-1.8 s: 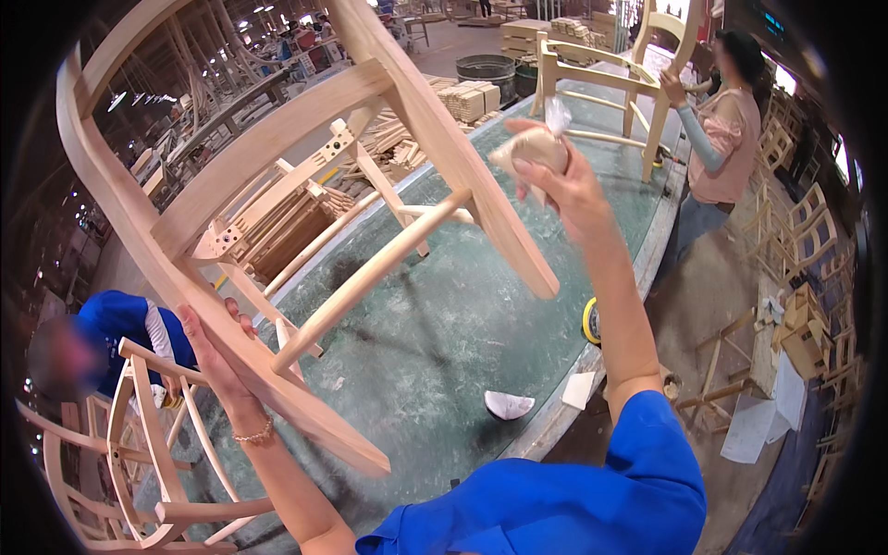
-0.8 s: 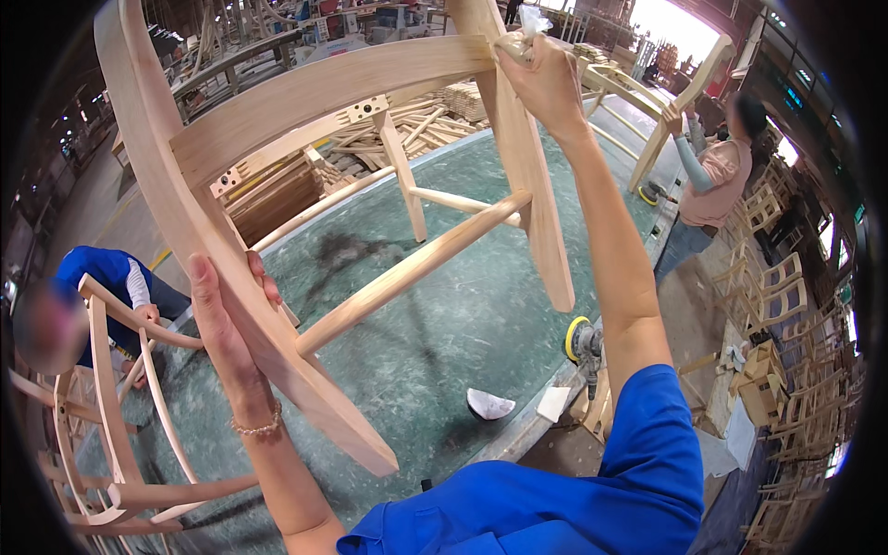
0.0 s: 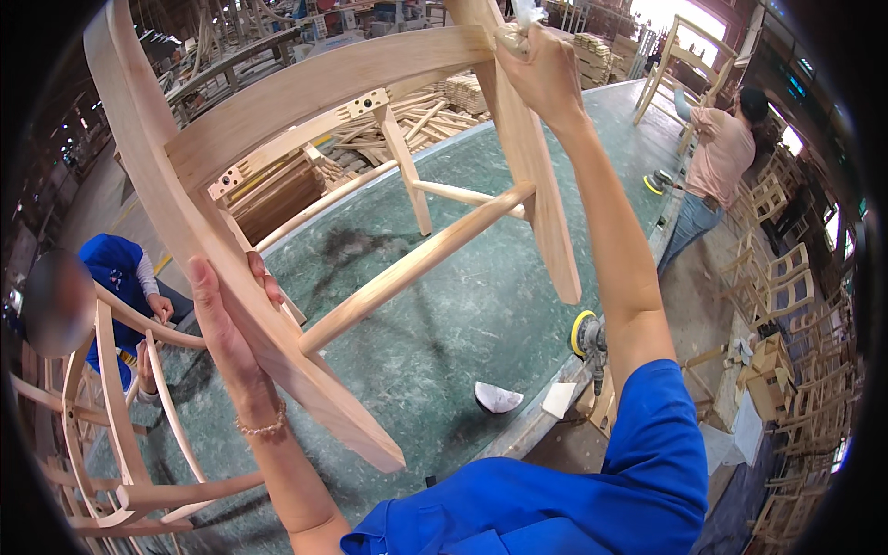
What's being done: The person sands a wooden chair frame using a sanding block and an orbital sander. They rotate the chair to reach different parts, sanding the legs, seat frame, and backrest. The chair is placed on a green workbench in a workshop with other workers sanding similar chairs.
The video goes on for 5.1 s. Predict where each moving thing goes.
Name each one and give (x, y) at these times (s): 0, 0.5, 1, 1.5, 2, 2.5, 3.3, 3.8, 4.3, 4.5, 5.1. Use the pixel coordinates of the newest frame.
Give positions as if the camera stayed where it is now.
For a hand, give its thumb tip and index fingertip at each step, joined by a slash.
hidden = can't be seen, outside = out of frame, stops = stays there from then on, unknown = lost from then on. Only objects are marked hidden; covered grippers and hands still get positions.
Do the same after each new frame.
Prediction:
wooden chair frame: (330, 153) (330, 152) (331, 152) (318, 182) (321, 200) (315, 200) (303, 158) (306, 149) (307, 172) (319, 162) (336, 189)
small plastic bag of wood filler: (516, 36) (527, 54) (493, 104) (226, 113) (182, 121) (166, 109) (232, 217) (341, 136) (473, 151) (465, 389) (449, 452)
left hand: (190, 264)/(232, 246) (188, 261)/(234, 244) (186, 252)/(227, 233) (192, 264)/(239, 255) (198, 269)/(246, 254) (195, 266)/(247, 249) (189, 246)/(231, 238) (177, 242)/(222, 234) (177, 215)/(218, 211) (183, 180)/(218, 183) (220, 273)/(259, 251)
right hand: (493, 39)/(519, 40) (505, 67)/(517, 55) (496, 123)/(496, 90) (198, 151)/(214, 136) (173, 153)/(191, 133) (159, 141)/(173, 130) (252, 239)/(193, 173) (355, 180)/(320, 96) (464, 179)/(460, 143) (461, 410)/(447, 382) (369, 454)/(363, 407)

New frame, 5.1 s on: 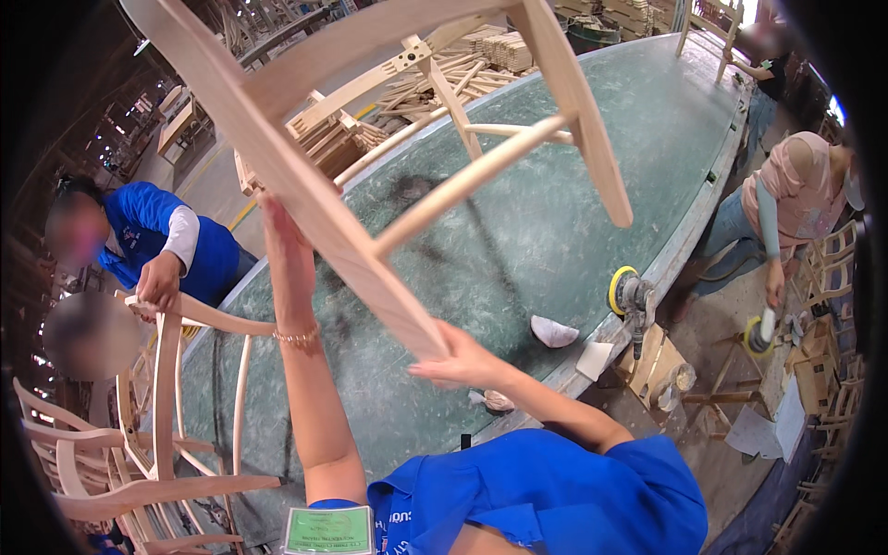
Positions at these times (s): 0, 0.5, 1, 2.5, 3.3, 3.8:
wooden chair frame: (375, 118) (441, 129) (463, 103) (449, 124) (456, 76) (458, 64)
half-round sandpaper pad: (552, 332) (552, 332) (552, 332) (552, 332) (538, 100) (540, 106)
left hand: (270, 195)/(307, 180) (363, 235)/(361, 231) (324, 263)/(308, 262) (310, 99)/(304, 113) (316, 91)/(311, 103) (308, 88)/(306, 100)
right hand: (412, 374)/(411, 331) (622, 320)/(637, 296) (652, 277)/(633, 288) (549, 311)/(547, 284) (506, 141)/(505, 119) (485, 145)/(480, 122)

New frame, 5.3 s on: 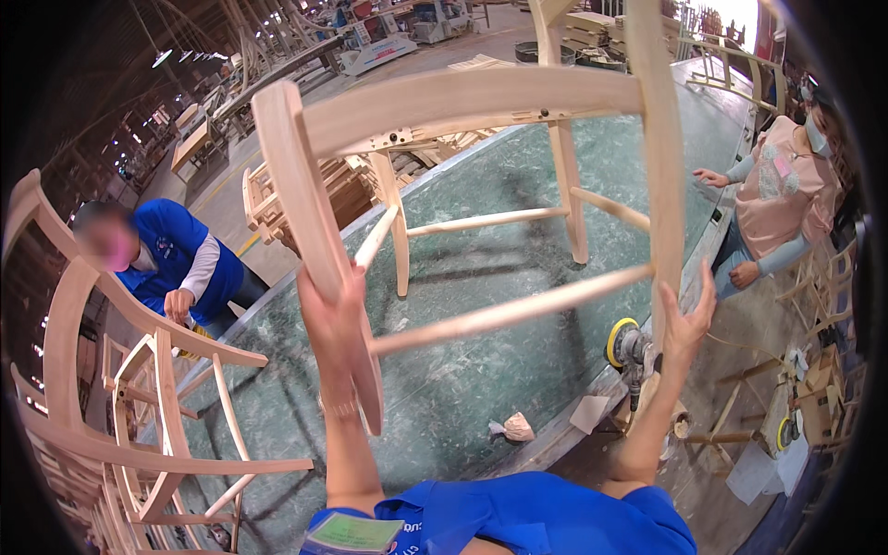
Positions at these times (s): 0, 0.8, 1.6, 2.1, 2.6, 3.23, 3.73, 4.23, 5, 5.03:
wooden chair frame: (479, 153) (597, 121) (519, 189) stops
half-round sandpaper pad: hidden (677, 260) (566, 339) (452, 429) (339, 449) (308, 451) (327, 447) (330, 468) hidden hidden
long wooden stick: hidden hidden (236, 533) (236, 533) (236, 533) (236, 533) (251, 540) outside stops
left hand: (361, 272)/(328, 250) (570, 289)/(551, 285) (447, 387)/(453, 386) (392, 481)/(404, 483) (333, 512)/(344, 511) (242, 505)/(235, 504) (260, 524)/(263, 528) (280, 522)/(276, 520) outside outside
right hand: (670, 285)/(705, 260) (677, 259)/(678, 253) (562, 342)/(557, 338) (452, 438)/(450, 431) (338, 463)/(337, 451) (305, 459)/(315, 445) (324, 455)/(335, 445) (329, 476)/(334, 467) (395, 478)/(399, 472) (396, 479)/(400, 473)

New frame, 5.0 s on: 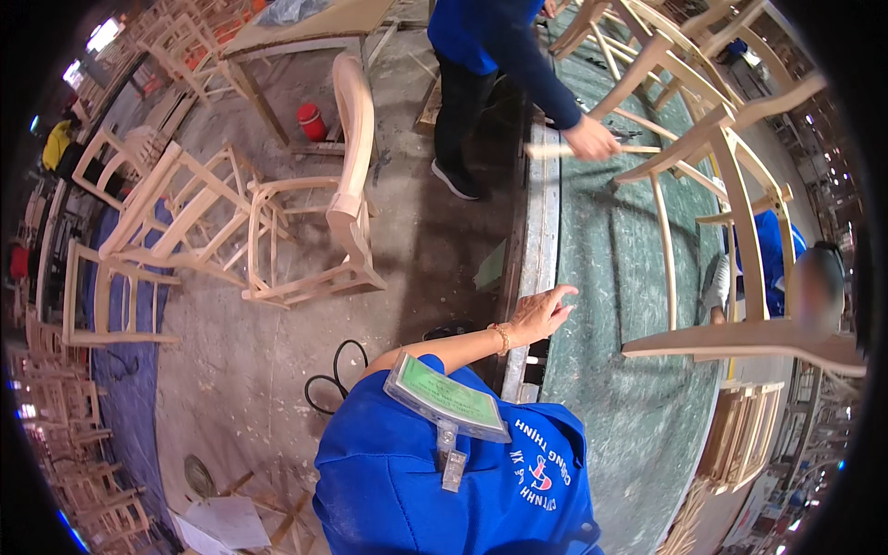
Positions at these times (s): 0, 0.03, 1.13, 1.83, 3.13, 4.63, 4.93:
wooden chair frame: (735, 236) (735, 236) (735, 236) (735, 236) (716, 484) (745, 476) (743, 477)
half-round sandpaper pad: hidden hidden (549, 438) (594, 405) hidden (724, 511) (712, 539)
left hand: (569, 309)/(575, 288) (568, 313)/(574, 295) (555, 386)/(561, 383) (548, 386)/(552, 383) (741, 389)/(749, 369) (824, 414)/(816, 399) (825, 413)/(817, 398)
right hand: (567, 423)/(563, 420) (566, 423)/(561, 420) (551, 430)/(548, 423) (592, 391)/(592, 390) outside (695, 502)/(714, 505) (696, 521)/(708, 529)

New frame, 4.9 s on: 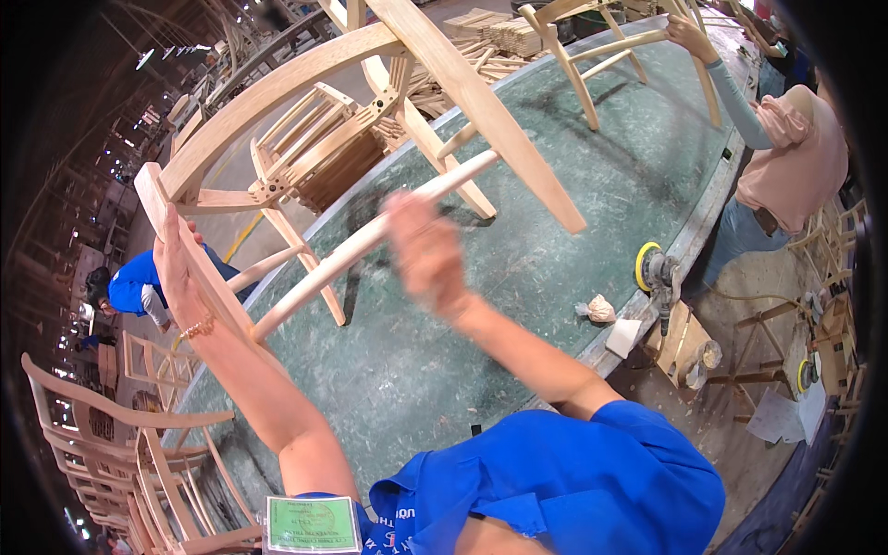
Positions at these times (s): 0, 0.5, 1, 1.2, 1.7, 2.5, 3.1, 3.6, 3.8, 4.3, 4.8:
wooden chair frame: (330, 146) (325, 154) (330, 145) (352, 170) (358, 204) (336, 251) (333, 249) (323, 245) stops
small plastic bag of wood filler: (599, 309) (599, 309) (599, 309) (599, 309) (599, 309) (599, 309) (551, 263) (506, 254) (497, 241) (490, 221) (482, 218)
half-round sandpaper pad: (398, 205) (325, 257) (333, 308) (383, 323) (464, 345) (525, 360) stops
left hand: (170, 202)/(181, 216) (167, 203)/(179, 213) (169, 216)/(179, 226) (175, 280)/(190, 279) (226, 291)/(163, 285) (155, 380)/(143, 365) (149, 379)/(131, 371) (149, 380)/(156, 370) (151, 376)/(154, 368) (148, 379)/(159, 369) (152, 379)/(136, 368)
right hand: (409, 230)/(399, 200) (349, 284)/(323, 258) (358, 300)/(337, 271) (540, 131)/(555, 93) (455, 290)/(479, 244) (574, 329)/(576, 312) (575, 244)/(549, 233) (525, 229)/(510, 218) (498, 243)/(501, 218) (475, 216)/(494, 192) (475, 207)/(489, 189)

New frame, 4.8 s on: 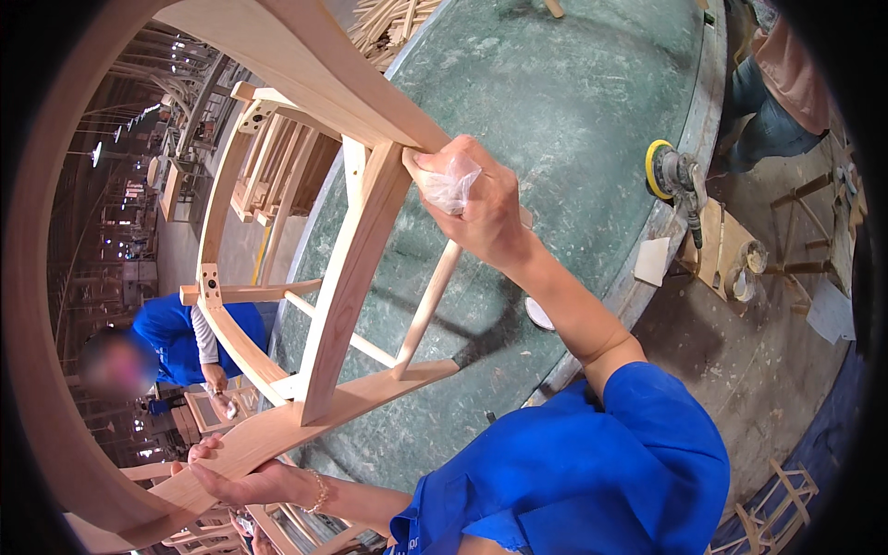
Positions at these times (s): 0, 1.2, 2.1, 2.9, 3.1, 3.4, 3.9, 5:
wooden chair frame: (305, 264) (312, 292) (266, 366) (276, 343) (280, 335) (295, 319) (318, 278) (321, 244)
small plastic bag of wood filler: (444, 183) (464, 291) (343, 420) (359, 412) (364, 411) (387, 411) (427, 382) hidden
left hand: (193, 466)/(181, 458) (196, 461)/(183, 448) (190, 448)/(173, 440) (190, 444)/(175, 439) (189, 444)/(173, 439) (187, 443)/(171, 436) (188, 438)/(188, 429) (309, 385)/(270, 421)
right hand: (420, 182)/(422, 162) (450, 304)/(431, 262) (345, 418)/(322, 410) (360, 402)/(343, 398) (370, 406)/(333, 398) (406, 408)/(337, 393) (443, 380)/(393, 361) (454, 123)/(450, 113)

